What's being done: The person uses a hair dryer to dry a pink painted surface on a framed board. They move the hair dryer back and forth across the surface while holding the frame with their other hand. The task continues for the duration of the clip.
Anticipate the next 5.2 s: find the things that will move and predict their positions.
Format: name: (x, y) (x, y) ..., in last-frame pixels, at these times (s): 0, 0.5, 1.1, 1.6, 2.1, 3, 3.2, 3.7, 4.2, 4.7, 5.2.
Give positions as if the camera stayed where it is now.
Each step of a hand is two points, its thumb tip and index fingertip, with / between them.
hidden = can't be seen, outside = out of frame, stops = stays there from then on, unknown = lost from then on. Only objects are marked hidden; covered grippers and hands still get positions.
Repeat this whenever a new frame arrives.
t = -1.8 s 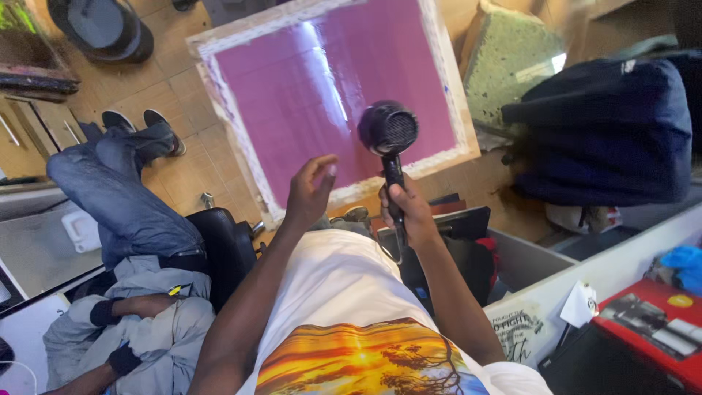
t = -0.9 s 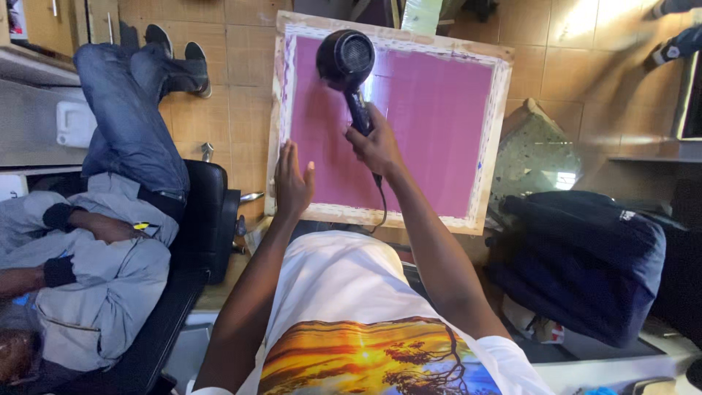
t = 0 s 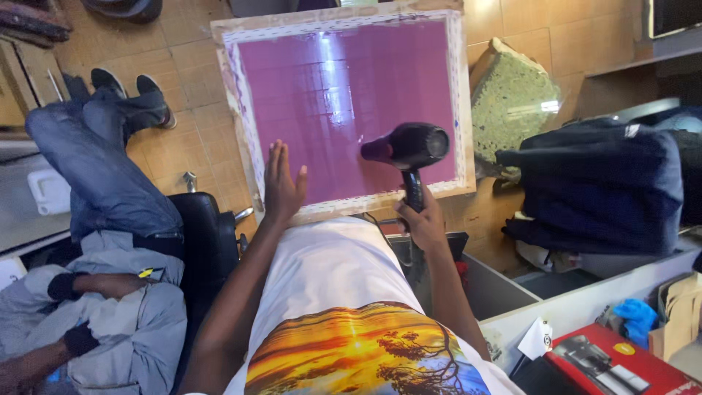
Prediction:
black hair dryer: (411, 150) (469, 166) (409, 125) (379, 55) (371, 79) (294, 113) (284, 106) (345, 161) (437, 143) (475, 121) (479, 62)
left hand: (305, 169)/(288, 147) (288, 158)/(266, 137) (330, 157)/(314, 133) (331, 150)/(320, 127) (309, 157)/(294, 137) (272, 176)/(248, 160) (268, 177)/(254, 159) (270, 180)/(262, 162) (275, 170)/(268, 154) (287, 155)/(278, 138) (288, 151)/(277, 134)
right hand: (395, 206)/(400, 188) (441, 211)/(449, 208) (398, 180)/(402, 168) (372, 121)/(378, 111) (369, 141)/(373, 124) (317, 174)/(313, 153) (307, 171)/(302, 146) (356, 220)/(353, 203) (418, 193)/(425, 183) (449, 168)/(459, 161) (456, 120)/(467, 101)

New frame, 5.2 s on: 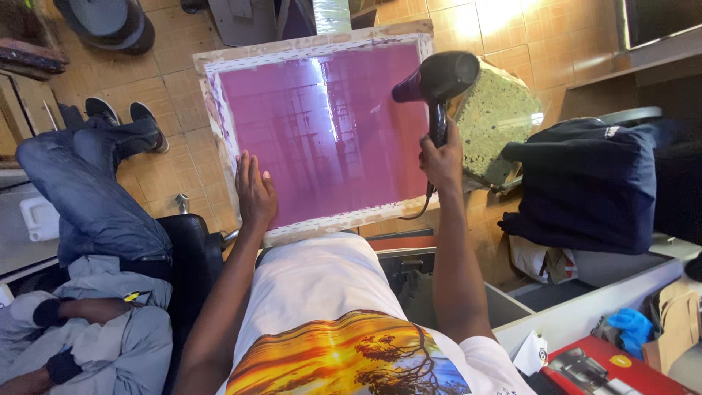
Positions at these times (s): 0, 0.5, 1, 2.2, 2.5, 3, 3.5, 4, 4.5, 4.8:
black hair dryer: (441, 82) (430, 31) (341, 31) (276, 160) (306, 153) (336, 144) (352, 156) (407, 136) (359, 87) (349, 48)
left hand: (265, 172)/(254, 156) (265, 176)/(252, 161) (267, 177)/(245, 163) (268, 194)/(249, 180) (272, 194)/(255, 178) (274, 191)/(255, 174) (271, 193)/(251, 176) (270, 194)/(250, 177) stops
right hand: (423, 138)/(433, 119) (418, 89)/(425, 73) (348, 94)/(353, 77) (300, 215)/(296, 185) (318, 208)/(322, 177) (340, 200)/(350, 171) (354, 213)/(362, 185) (395, 188)/(404, 169) (362, 144)/(367, 126) (351, 109)/(361, 85)

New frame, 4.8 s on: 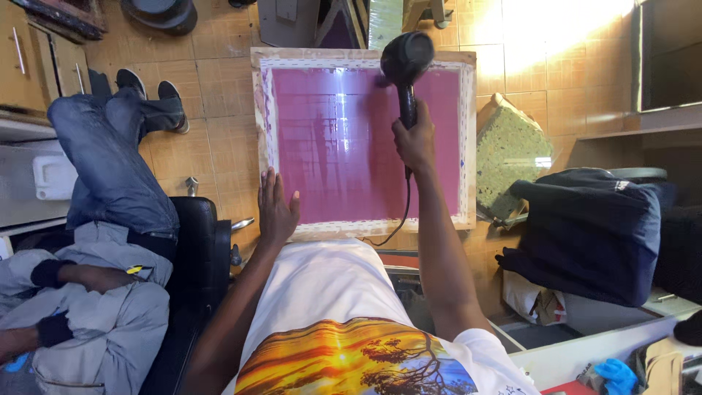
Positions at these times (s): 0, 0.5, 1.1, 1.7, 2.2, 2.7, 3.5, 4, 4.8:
black hair dryer: (405, 66) (384, 57) (404, 80) (406, 89) (408, 97) (340, 127) (386, 167) (465, 187) (471, 186)
wooden frame with pink screen: (364, 144) (365, 143) (364, 143) (363, 145) (362, 145) (362, 144) (365, 143) (375, 141) (393, 141)
left hand: (298, 192)/(281, 175) (297, 192)/(279, 175) (297, 189)/(280, 171) (297, 187)/(279, 169) (297, 186)/(279, 168) (296, 188)/(278, 169) (288, 176)/(261, 160) (280, 157)/(270, 145) (306, 110)/(301, 101)
right hand: (395, 122)/(408, 101) (380, 113)/(391, 97) (388, 137)/(396, 141) (392, 144)/(398, 148) (390, 150)/(396, 154) (343, 182)/(349, 180) (378, 219)/(386, 214) (441, 229)/(447, 231) (442, 224)/(445, 230)

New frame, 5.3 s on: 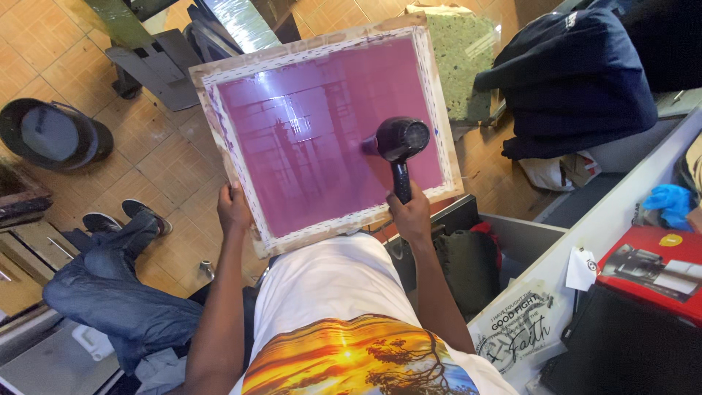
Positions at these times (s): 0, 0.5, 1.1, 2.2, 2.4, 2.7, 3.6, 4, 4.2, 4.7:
black hair dryer: (399, 145) (368, 78) (297, 102) (456, 154) (459, 134) (452, 75) (275, 138) (360, 178) (420, 163) (461, 147)
left hand: (238, 180)/(239, 183) (275, 201)/(256, 186) (283, 201)/(264, 183) (288, 209)/(265, 192) (287, 207)/(261, 194) (287, 205)/(260, 192) (278, 209)/(255, 195) (279, 207)/(257, 193) (281, 204)/(260, 189) (282, 202)/(260, 186)
right hand: (391, 194)/(396, 196) (365, 131)/(370, 127) (304, 158)/(311, 143) (436, 197)/(442, 200) (441, 179)/(450, 182) (433, 130)/(442, 124) (304, 193)/(302, 163) (372, 233)/(373, 206) (412, 216)/(414, 206) (443, 195)/(450, 187)

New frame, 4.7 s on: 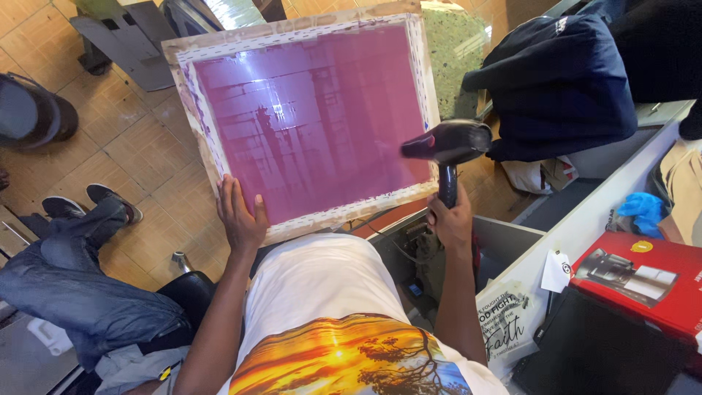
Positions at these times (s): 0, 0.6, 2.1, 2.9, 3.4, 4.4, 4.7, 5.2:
black hair dryer: (450, 148) (433, 50) (349, 162) (433, 163) (448, 106) (274, 56) (300, 142) (431, 163)
left hand: (260, 196)/(237, 179) (247, 199)/(222, 185) (257, 192)/(236, 176) (254, 191)/(232, 175) (253, 196)/(231, 183) (261, 198)/(239, 182) (261, 194)/(239, 178) (266, 188)/(248, 171)
right hand: (429, 197)/(436, 189) (412, 109)/(420, 106) (355, 223)/(355, 196) (418, 216)/(423, 201) (427, 161)/(438, 154) (303, 125)/(307, 92) (321, 201)/(319, 175) (415, 215)/(421, 205)

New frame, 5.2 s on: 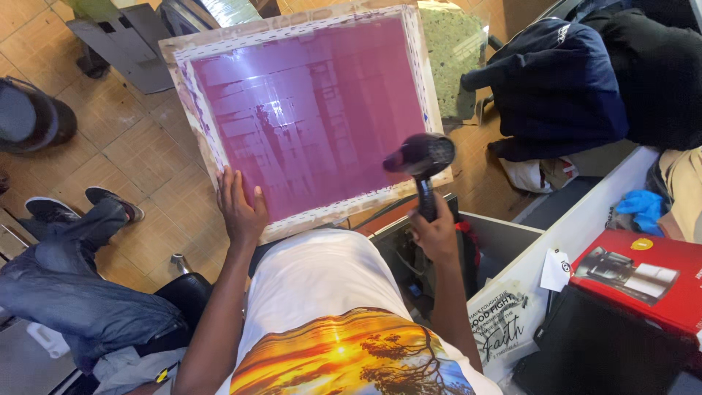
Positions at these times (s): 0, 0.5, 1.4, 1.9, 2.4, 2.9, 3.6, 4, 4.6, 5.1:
black hair dryer: (422, 161) (451, 148) (388, 7) (240, 35) (253, 109) (350, 167) (450, 157) (456, 151) (449, 103) (432, 46)
left hand: (258, 189)/(239, 171) (250, 194)/(226, 179) (244, 204)/(225, 187) (247, 202)/(227, 185) (237, 195)/(228, 177) (243, 189)/(235, 173) (248, 191)/(235, 176) (247, 195)/(229, 181) (246, 206)/(219, 191) (245, 202)/(219, 188)
right hand: (407, 214)/(413, 204) (428, 199)/(434, 194) (381, 74)/(393, 49) (262, 110)/(264, 78) (278, 170)/(277, 144) (361, 223)/(360, 193) (431, 206)/(438, 204) (435, 200)/(442, 193) (427, 157)/(436, 149) (416, 103)/(425, 97)

